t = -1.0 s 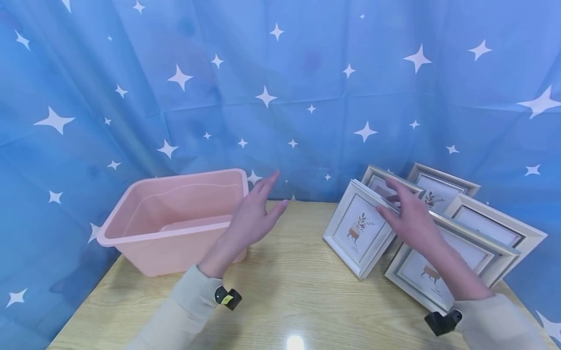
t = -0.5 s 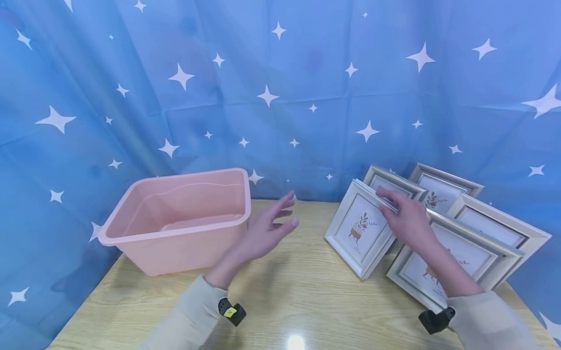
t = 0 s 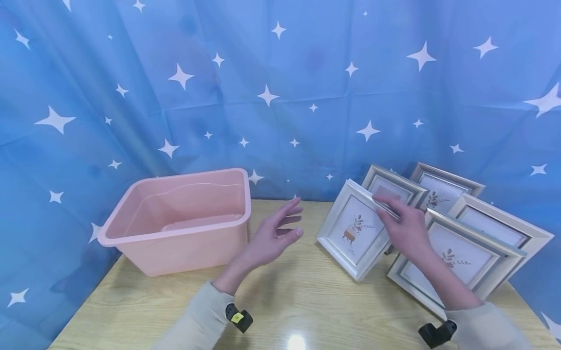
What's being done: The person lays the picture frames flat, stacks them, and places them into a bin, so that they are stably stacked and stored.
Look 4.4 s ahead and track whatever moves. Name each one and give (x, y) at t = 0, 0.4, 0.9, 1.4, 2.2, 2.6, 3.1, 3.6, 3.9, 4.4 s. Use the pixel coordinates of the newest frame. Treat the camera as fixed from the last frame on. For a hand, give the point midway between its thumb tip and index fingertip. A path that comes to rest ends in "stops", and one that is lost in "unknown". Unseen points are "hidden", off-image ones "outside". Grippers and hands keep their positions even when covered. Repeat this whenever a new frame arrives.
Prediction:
white picture frame with deer print: (357, 229) (347, 236) (339, 245) (332, 252) (326, 253) (328, 254) (327, 252) (335, 242) stops
left hand: (309, 215) (317, 214) (325, 209) (330, 207) (326, 209) (327, 211) (326, 214) (319, 219) (315, 223) (308, 228)
right hand: (383, 203) (381, 207) (377, 215) (373, 220) (369, 221) (371, 221) (371, 221) (380, 217) (383, 216) (382, 221)

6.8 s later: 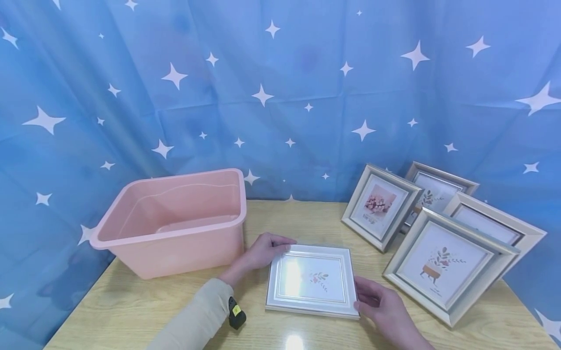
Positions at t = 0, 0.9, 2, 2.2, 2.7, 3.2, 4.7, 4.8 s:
silver picture frame with deer print: (442, 264) (442, 264) (442, 264) (442, 264) (442, 264) (442, 264) (430, 260) (424, 260)
left hand: (300, 246) (299, 249) (299, 250) (299, 250) (298, 250) (298, 250) (304, 233) (306, 229)
right hand: (361, 293) (359, 294) (372, 279) (395, 262) (464, 225) (485, 215) (471, 224) (469, 224)

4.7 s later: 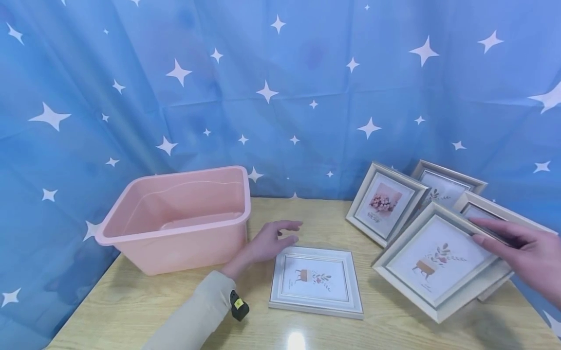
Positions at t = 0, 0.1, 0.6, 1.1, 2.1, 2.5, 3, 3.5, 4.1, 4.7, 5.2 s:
silver picture frame with deer print: (437, 261) (431, 260) (391, 263) (358, 273) (346, 271) (349, 269) (354, 262) (359, 255) (349, 250) (326, 263) (317, 272)
left hand: (308, 231) (310, 228) (328, 225) (342, 229) (347, 232) (347, 232) (341, 233) (334, 232) (318, 224) (305, 227) (299, 237)
right hand: (479, 224) (477, 224) (442, 236) (404, 245) (393, 242) (396, 242) (402, 239) (410, 234) (396, 235) (376, 265) (367, 279)

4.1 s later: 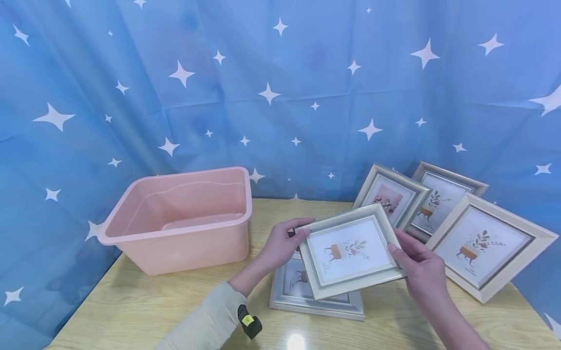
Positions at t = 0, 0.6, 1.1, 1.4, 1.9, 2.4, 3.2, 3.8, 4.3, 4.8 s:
silver picture frame with deer print: (350, 251) (327, 263) (318, 273) (316, 273) stops
left hand: (319, 225) (306, 228) (300, 238) (298, 240) (298, 241) stops
right hand: (397, 236) (377, 266) (368, 280) (366, 283) (365, 283) (367, 280) (399, 229) (434, 172) (417, 174) (409, 178)

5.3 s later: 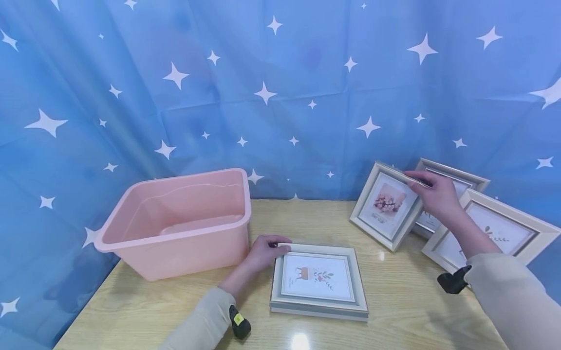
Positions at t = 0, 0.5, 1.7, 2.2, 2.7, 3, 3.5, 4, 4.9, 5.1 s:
silver picture frame with pink flower print: (388, 205) (390, 204) (369, 235) (359, 245) (345, 249) (344, 249) (342, 249) (343, 246) (354, 233) (352, 232)
left hand: (298, 246) (297, 244) (329, 221) (340, 214) (343, 210) (340, 212) (337, 215) (333, 215) (319, 220) (315, 219)
right hand: (416, 177) (431, 178) (418, 210) (408, 217) (394, 218) (390, 218) (388, 219) (389, 217) (405, 211) (404, 213)

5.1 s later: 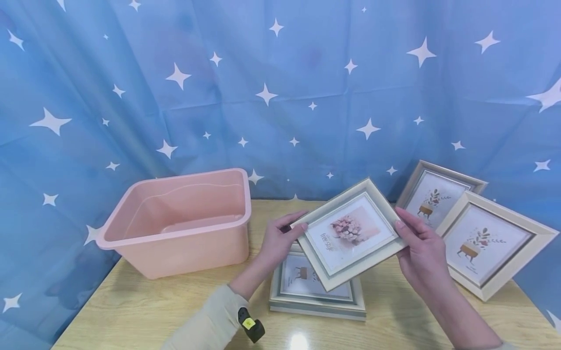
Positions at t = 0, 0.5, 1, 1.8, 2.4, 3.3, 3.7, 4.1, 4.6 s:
silver picture frame with pink flower print: (351, 232) (335, 238) (323, 255) (317, 268) stops
left hand: (314, 219) (303, 215) (299, 222) (296, 234) stops
right hand: (403, 214) (385, 230) (374, 263) (367, 283) (370, 283) (377, 277) (437, 238) (510, 193) (511, 200)

